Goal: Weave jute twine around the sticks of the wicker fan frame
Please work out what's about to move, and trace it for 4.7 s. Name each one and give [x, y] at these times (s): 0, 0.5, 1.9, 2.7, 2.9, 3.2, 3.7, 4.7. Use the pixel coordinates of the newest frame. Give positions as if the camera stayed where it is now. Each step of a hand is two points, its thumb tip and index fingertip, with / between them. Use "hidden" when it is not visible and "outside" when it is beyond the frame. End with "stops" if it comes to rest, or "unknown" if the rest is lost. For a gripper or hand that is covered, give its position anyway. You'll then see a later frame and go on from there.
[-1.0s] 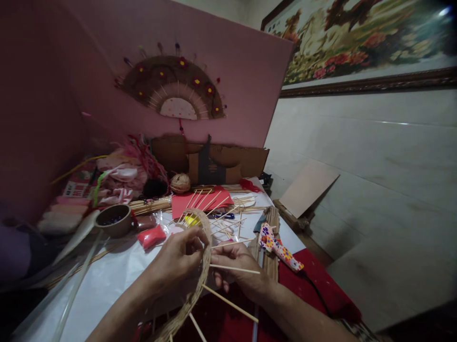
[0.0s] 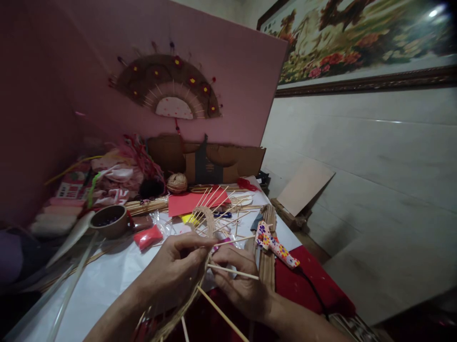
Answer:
twine-wrapped fan frame with sticks: [205, 266] [205, 267] [207, 270] [209, 271] [211, 273] [212, 272] [210, 272] [210, 263]
left hand: [212, 247]/[220, 242] [210, 248]/[214, 242] [217, 250]/[218, 251] [215, 259]/[222, 255] [217, 260]/[225, 264] [216, 257]/[223, 265] [214, 257]/[211, 270] [212, 250]/[212, 259]
right hand: [214, 272]/[211, 273] [215, 276]/[209, 274] [217, 275]/[212, 277] [221, 277]/[216, 282] [224, 278]/[215, 280] [224, 280]/[220, 282] [221, 276]/[217, 279] [276, 246]/[271, 237]

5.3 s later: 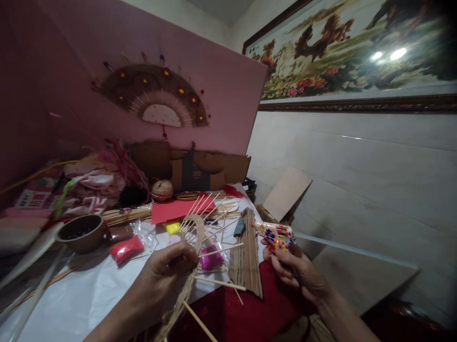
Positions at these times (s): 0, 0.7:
floral-patterned hot glue gun: [276, 237] [240, 273]
right hand: [275, 250]/[267, 245] [239, 294]/[236, 311]

